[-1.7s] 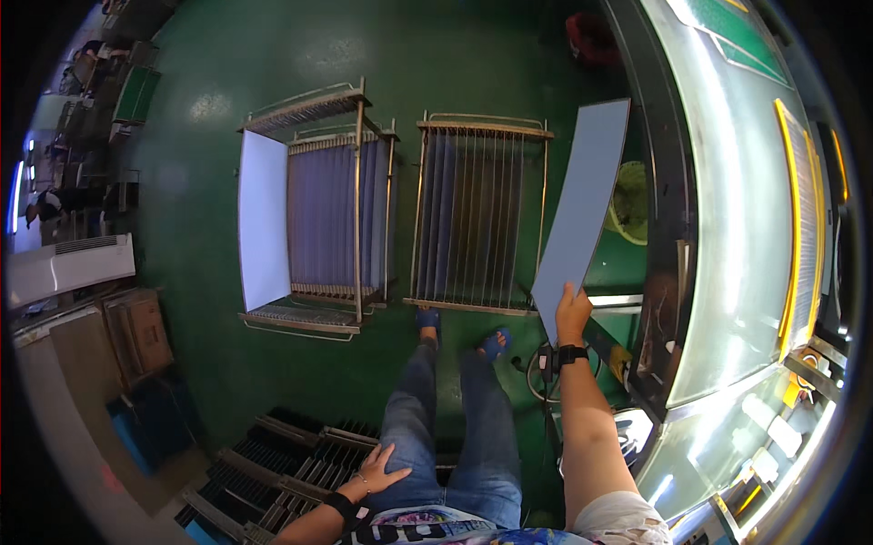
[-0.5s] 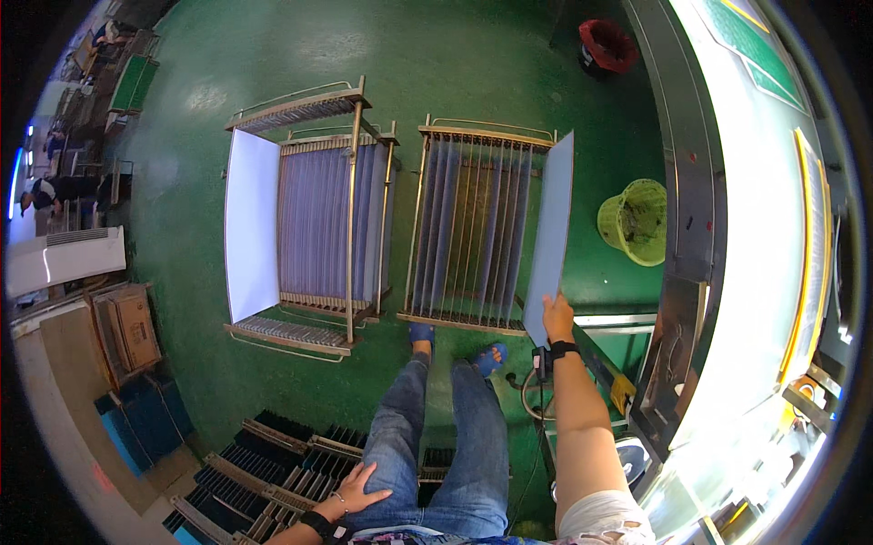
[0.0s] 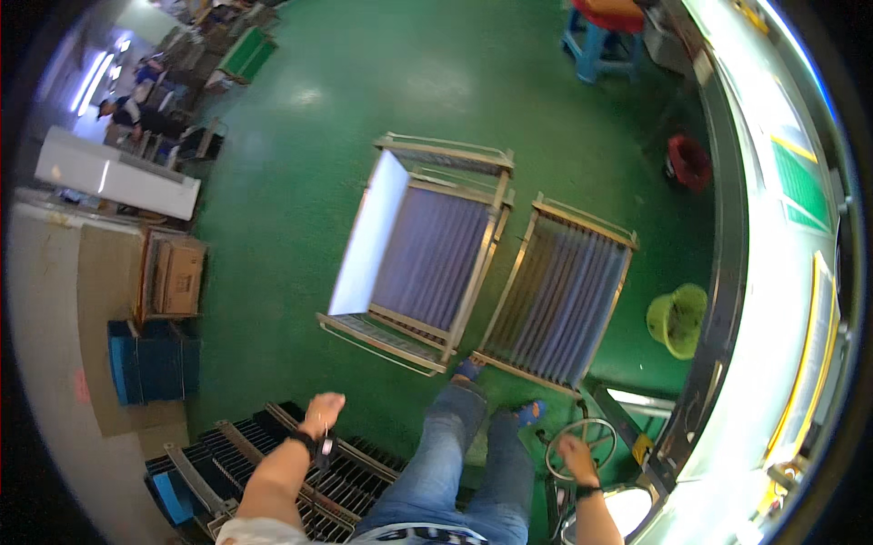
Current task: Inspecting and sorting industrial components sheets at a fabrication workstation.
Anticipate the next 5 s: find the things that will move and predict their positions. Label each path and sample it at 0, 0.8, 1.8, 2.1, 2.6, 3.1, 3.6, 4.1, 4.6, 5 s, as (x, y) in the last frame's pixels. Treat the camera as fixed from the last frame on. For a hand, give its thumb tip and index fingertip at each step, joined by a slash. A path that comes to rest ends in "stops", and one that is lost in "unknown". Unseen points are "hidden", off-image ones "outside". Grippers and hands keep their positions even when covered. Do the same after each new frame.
white-lavender panel with copper edge: (368, 234) (375, 220) (335, 187) (628, 304) (698, 445) (734, 414) hidden hidden hidden hidden
slotted metal rack: (420, 255) (420, 255) (420, 255) (420, 255) (420, 255) (420, 255) (413, 245) (410, 236) (340, 162) (287, 73)
left hand: (345, 397)/(342, 397) (354, 246)/(356, 247) (284, 216)/(270, 231) (561, 304)/(513, 341) (690, 435)/(669, 452) (370, 373)/(363, 374) (335, 314)/(324, 300) (345, 295)/(341, 296) (269, 216)/(265, 212) (235, 127)/(237, 127)
right hand: (565, 446)/(563, 445) (503, 393)/(517, 379) (471, 372)/(464, 364) (563, 506)/(552, 484) outside/(636, 543) (679, 519)/(679, 518) (467, 345)/(492, 340) (474, 346)/(477, 345) (398, 202)/(405, 202) (330, 110)/(335, 109)

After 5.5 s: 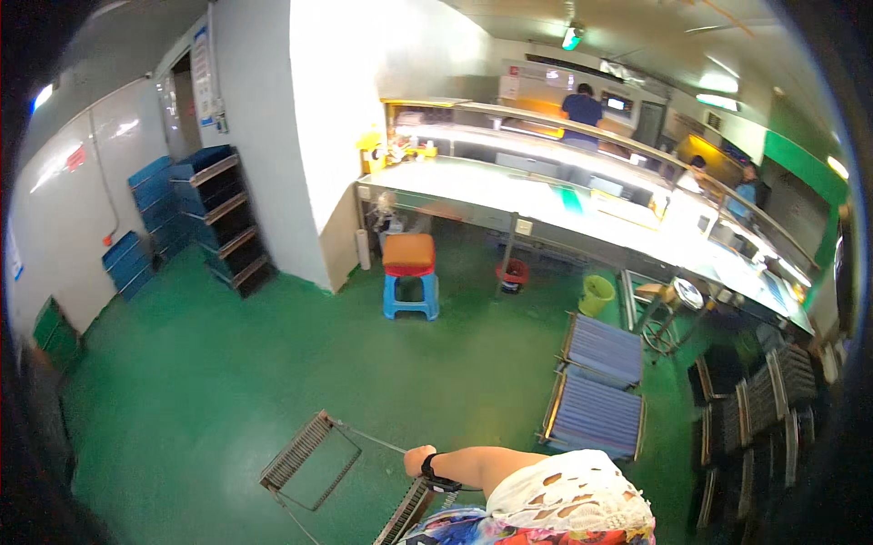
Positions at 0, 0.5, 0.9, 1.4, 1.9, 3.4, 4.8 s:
slotted metal rack: (352, 490) (232, 448) (162, 434) (106, 467) hidden hidden hidden
left hand: outside/(315, 543) (200, 514)/(198, 514) (162, 487)/(167, 490) (114, 502)/(119, 509) unknown
right hand: (415, 469)/(416, 468) (291, 474)/(300, 475) (209, 418)/(214, 422) (120, 423)/(121, 425) (70, 437)/(72, 438) unknown

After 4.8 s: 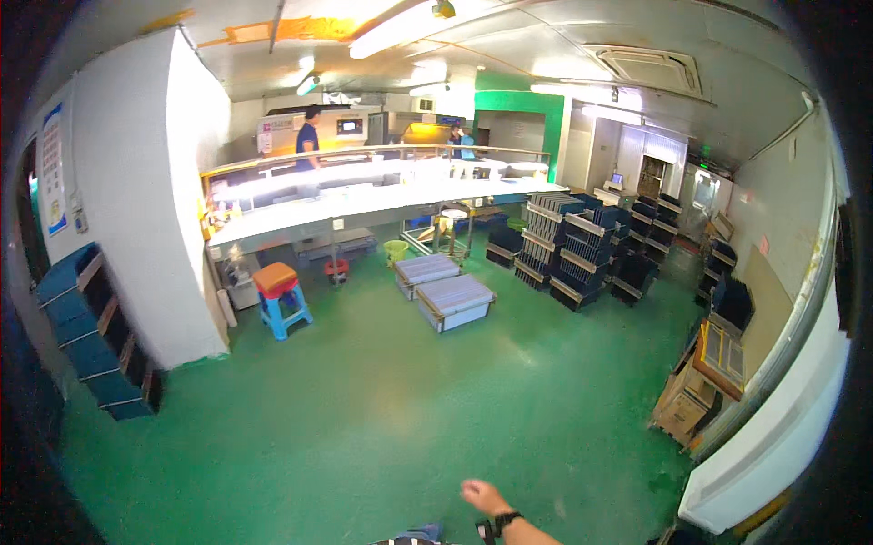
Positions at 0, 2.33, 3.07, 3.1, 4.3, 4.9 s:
teal metal sheet: hidden hidden hidden hidden (529, 193) (475, 178)
left hand: outside/(312, 541) (466, 270)/(464, 271) (468, 231)/(467, 235) (468, 231)/(467, 234) (467, 209)/(466, 214) (463, 184)/(464, 187)
right hand: (464, 490)/(464, 485) (513, 242)/(512, 243) (511, 244)/(510, 246) (511, 246)/(511, 248) (531, 196)/(532, 198) (480, 186)/(480, 187)

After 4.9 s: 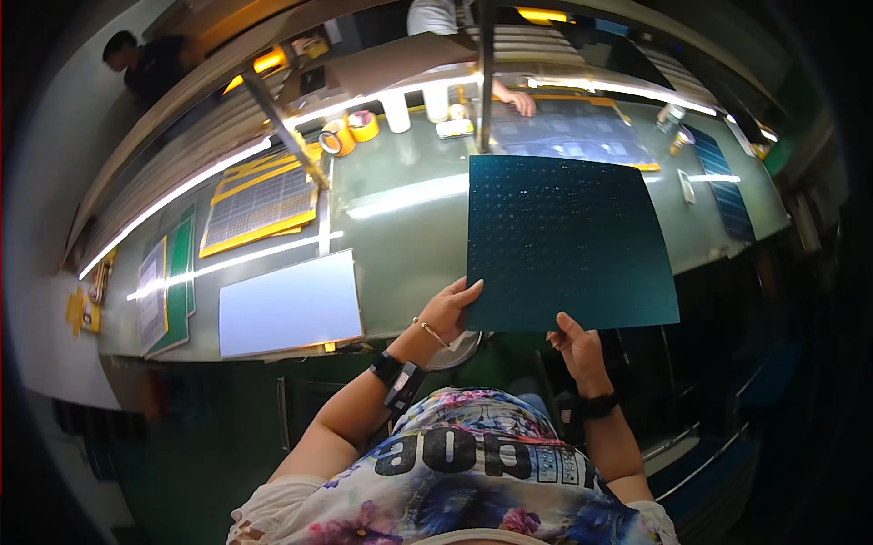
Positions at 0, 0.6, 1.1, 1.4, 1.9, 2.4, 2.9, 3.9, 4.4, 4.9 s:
teal metal sheet: (569, 245) (475, 258) (470, 265) stops
teal metal sheet: (603, 54) (603, 54) (617, 64) (619, 71) (602, 245) (600, 271) (604, 246) stops
clear film with black circle pattern: (603, 54) (603, 54) (617, 64) (619, 71) (603, 244) (602, 270) (604, 251) (572, 250) (473, 265) (468, 263)
left hand: (478, 282)/(491, 278) (406, 312)/(404, 315) (397, 325)/(394, 332) (397, 320)/(393, 332) (521, 269)/(537, 293) (561, 297)/(567, 307) (565, 283)/(582, 296) (504, 233)/(513, 251) (400, 250)/(403, 252) (392, 247)/(395, 246)
right hand: (565, 313)/(562, 323) (630, 239)/(624, 245) (601, 82)/(612, 63) (639, 100)/(634, 82) (628, 307)/(615, 291) (606, 333)/(594, 317) (586, 327)/(592, 319) (651, 290)/(651, 287) (564, 317)/(564, 317) (558, 324)/(564, 325)

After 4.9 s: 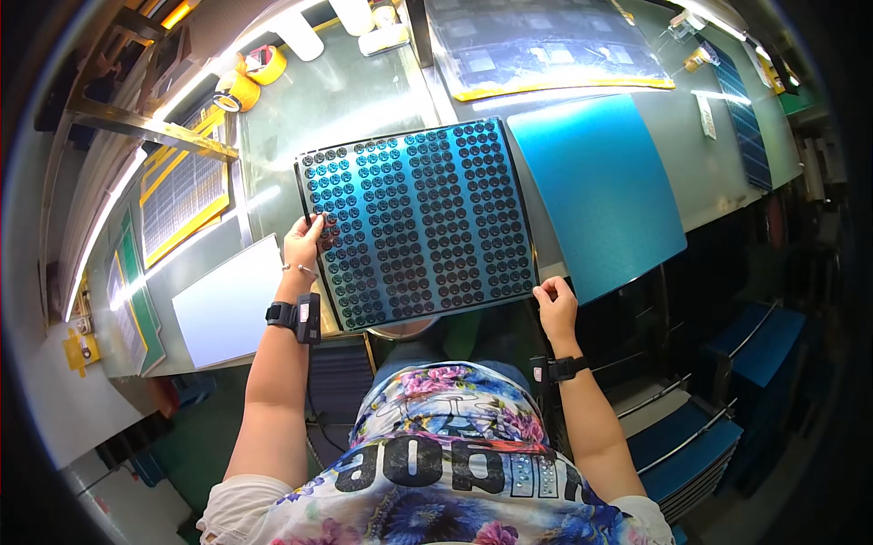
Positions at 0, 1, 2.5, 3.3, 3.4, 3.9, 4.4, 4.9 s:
left hand: (321, 218)/(325, 214) (306, 221)/(312, 216) (310, 208)/(317, 212) (333, 191)/(318, 190) (334, 192)/(316, 176) (340, 187)/(327, 172) (338, 188)/(320, 171) (338, 189)/(314, 175)
right hand: (538, 289)/(545, 291) (521, 285)/(531, 290) (537, 288)/(545, 290) (545, 290)/(553, 287) (547, 291)/(555, 288) (547, 290)/(554, 272) (499, 154)/(493, 127) (556, 297)/(547, 269)

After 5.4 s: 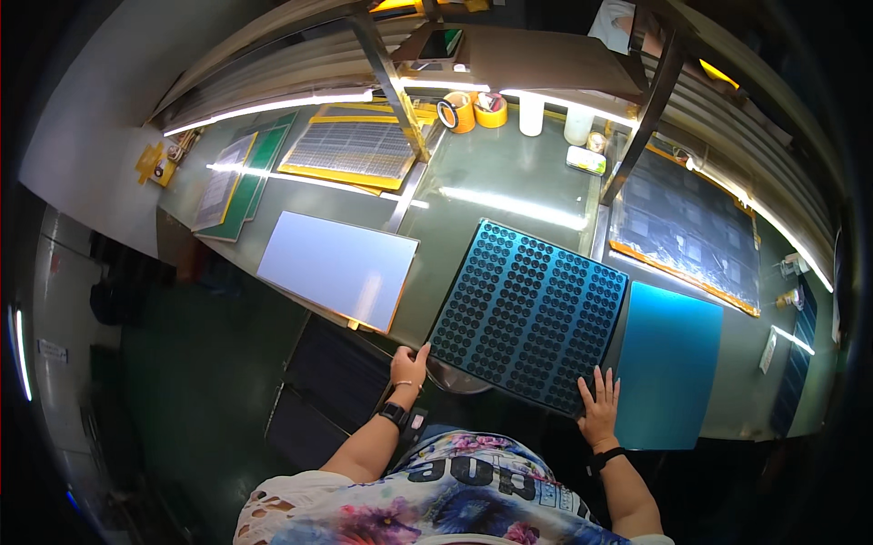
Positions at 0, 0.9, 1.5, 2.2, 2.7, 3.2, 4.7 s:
teal metal sheet: (667, 368) (656, 366) (717, 378) (656, 373) (673, 383) stops
clear film with black circle pattern: hidden hidden (714, 376) (673, 364) (643, 341) (554, 328) (528, 322)
left hand: (425, 348)/(403, 346) (496, 359)/(480, 311) (620, 324)/(644, 361) (615, 383)/(595, 374) (594, 346)/(607, 349) (491, 301)/(498, 296) (488, 240)/(487, 217)
right hand: (584, 409)/(582, 380) (675, 418)/(688, 433) (684, 481)/(700, 457) (671, 430)/(666, 430) (656, 464)/(669, 448) (586, 438)/(591, 432) (562, 431)/(565, 434)

